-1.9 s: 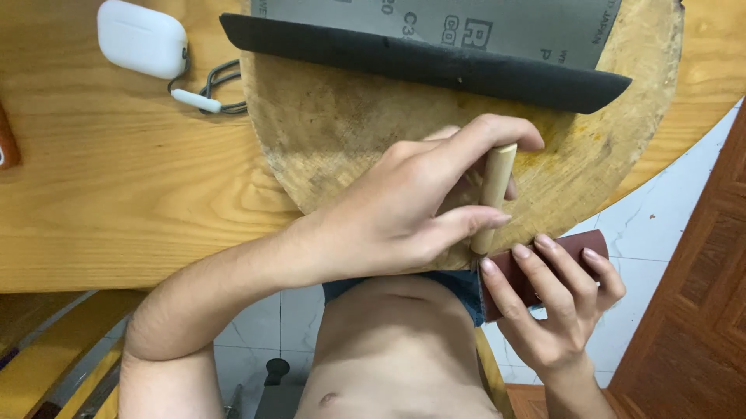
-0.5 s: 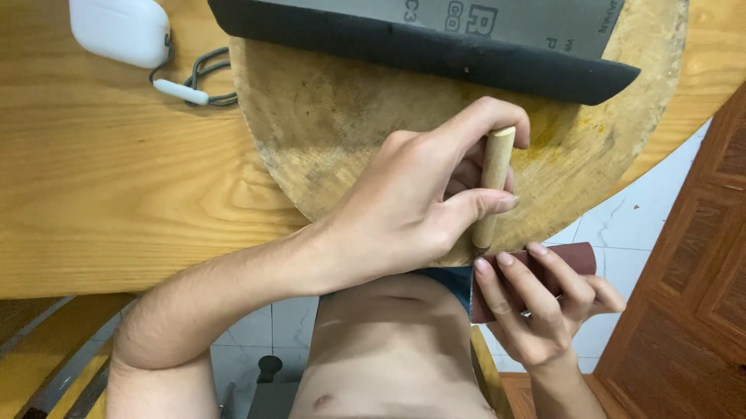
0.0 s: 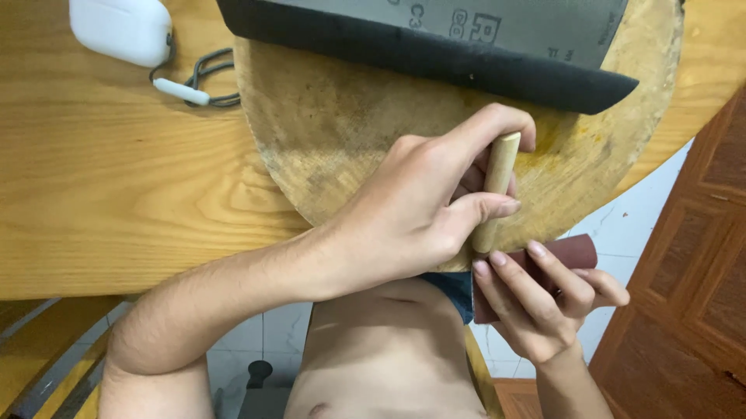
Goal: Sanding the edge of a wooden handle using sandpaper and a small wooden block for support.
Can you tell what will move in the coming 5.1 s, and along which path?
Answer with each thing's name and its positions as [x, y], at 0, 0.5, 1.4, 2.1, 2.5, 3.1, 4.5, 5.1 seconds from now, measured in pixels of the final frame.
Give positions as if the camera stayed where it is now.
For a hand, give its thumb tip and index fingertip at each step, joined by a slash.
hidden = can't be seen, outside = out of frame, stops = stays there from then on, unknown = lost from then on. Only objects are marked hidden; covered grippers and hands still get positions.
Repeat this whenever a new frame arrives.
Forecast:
folded reddish-brown sandpaper: [534, 276] [534, 273] [533, 284] [526, 284] [526, 293] [528, 285] stops
left hand: [507, 203]/[524, 157] [507, 201]/[521, 150] [508, 204]/[519, 155] [508, 207]/[519, 156] [505, 204]/[520, 156] [498, 207]/[514, 159] [497, 205]/[509, 155] [493, 205]/[505, 156]
right hand: [492, 276]/[476, 264] [480, 288]/[476, 263] [476, 309]/[476, 268] [471, 306]/[471, 268] [476, 277]/[472, 267] [472, 279]/[473, 266] [476, 279]/[471, 269] [469, 288]/[467, 267]

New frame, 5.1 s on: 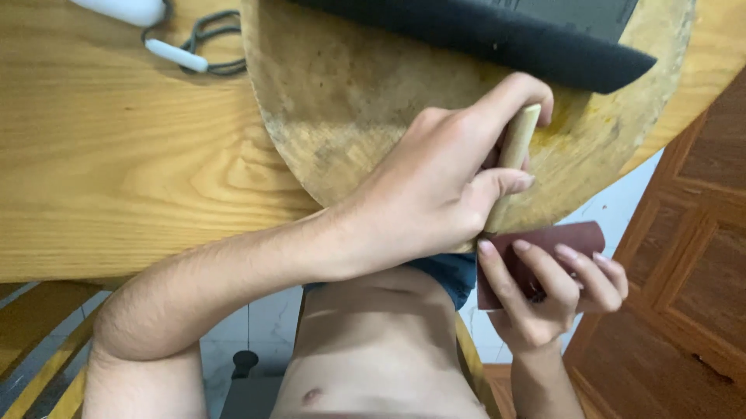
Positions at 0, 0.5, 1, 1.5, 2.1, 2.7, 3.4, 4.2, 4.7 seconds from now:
folded reddish-brown sandpaper: [540, 264] [543, 268] [540, 274] [537, 280] [537, 282] [528, 299] [516, 279] [548, 297] [473, 348]
right hand: [481, 271]/[479, 250] [486, 267]/[480, 253] [488, 265]/[480, 252] [487, 267]/[482, 258] [488, 271]/[477, 263] [546, 293]/[518, 272] [494, 257]/[502, 258] [581, 290]/[552, 274] [495, 331]/[505, 321]

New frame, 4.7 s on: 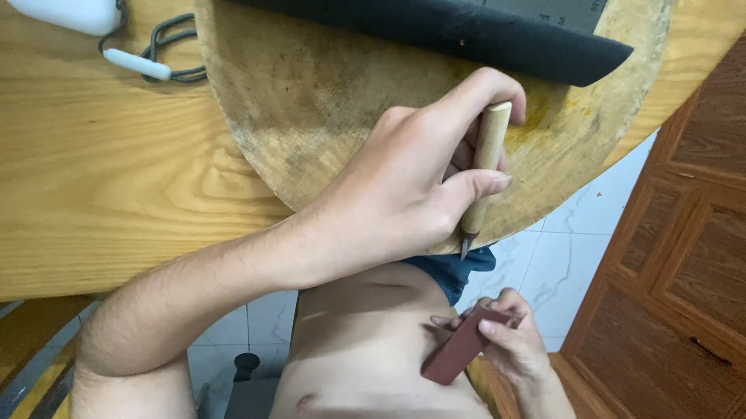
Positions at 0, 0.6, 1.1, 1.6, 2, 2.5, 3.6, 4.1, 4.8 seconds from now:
folded reddish-brown sandpaper: [464, 345] [482, 364] [502, 315] [488, 289] [528, 249] [513, 251] [446, 355] [456, 339] [547, 280]
right hand: [485, 327]/[495, 316] [482, 384]/[469, 354] [525, 304]/[507, 289] [501, 258]/[506, 254] [512, 222]/[494, 247] [498, 233]/[596, 230] [441, 390]/[429, 368] [421, 377]/[429, 368] [476, 253]/[492, 253]

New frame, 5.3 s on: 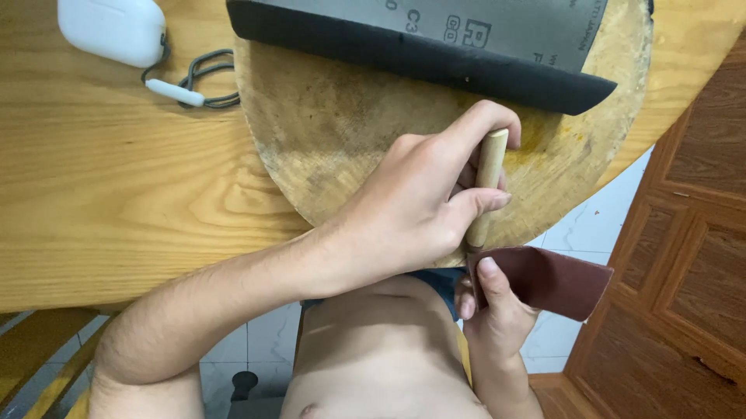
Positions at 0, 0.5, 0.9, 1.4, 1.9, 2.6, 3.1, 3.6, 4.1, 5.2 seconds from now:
folded reddish-brown sandpaper: [539, 282] [543, 285] [541, 289] [541, 291] [543, 301] [542, 300] [541, 297] stops
right hand: [482, 261]/[487, 268] [488, 259]/[483, 270] [486, 261]/[487, 275] [486, 260]/[488, 277] [488, 259]/[485, 280] [486, 260]/[480, 282] [487, 259]/[483, 285] [485, 259]/[491, 281] stops

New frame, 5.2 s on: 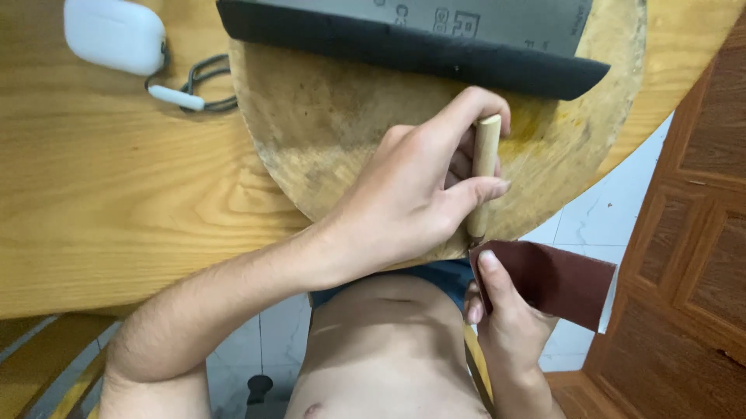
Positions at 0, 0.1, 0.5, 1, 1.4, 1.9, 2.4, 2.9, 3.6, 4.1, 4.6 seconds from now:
folded reddish-brown sandpaper: [542, 282] [547, 276] [547, 287] [540, 295] [540, 283] [563, 297] [590, 313] [547, 305] [527, 292] [509, 289] [517, 280]
right hand: [485, 254]/[488, 271] [485, 252]/[488, 274] [489, 253]/[489, 271] [485, 258]/[482, 284] [484, 257]/[488, 278] [505, 268]/[504, 285] [569, 314]/[576, 259] [547, 326]/[542, 282] [491, 277]/[494, 271] [480, 261]/[482, 273] [483, 252]/[492, 266]

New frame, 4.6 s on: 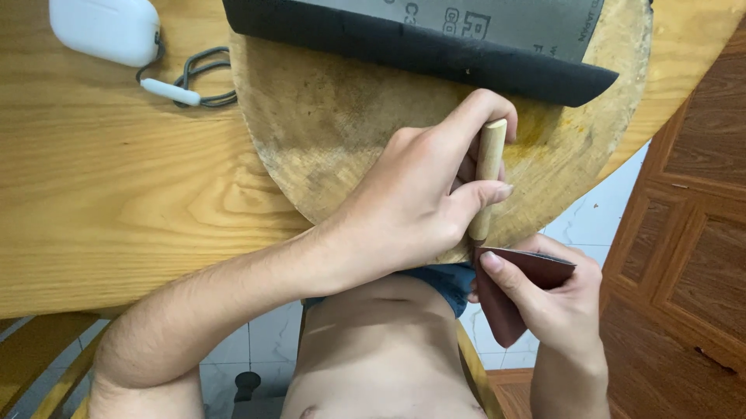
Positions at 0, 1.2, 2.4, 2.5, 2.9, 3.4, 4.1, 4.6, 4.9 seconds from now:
folded reddish-brown sandpaper: [519, 286] [516, 288] [509, 289] [508, 293] [503, 292] [501, 295] stops
right hand: [485, 257]/[493, 272] [484, 252]/[506, 288] [485, 261]/[494, 290] [485, 262]/[492, 289] [484, 264]/[496, 293] [484, 263]/[496, 294] [482, 265]/[497, 298] [483, 266]/[500, 305] [484, 268]/[498, 299]

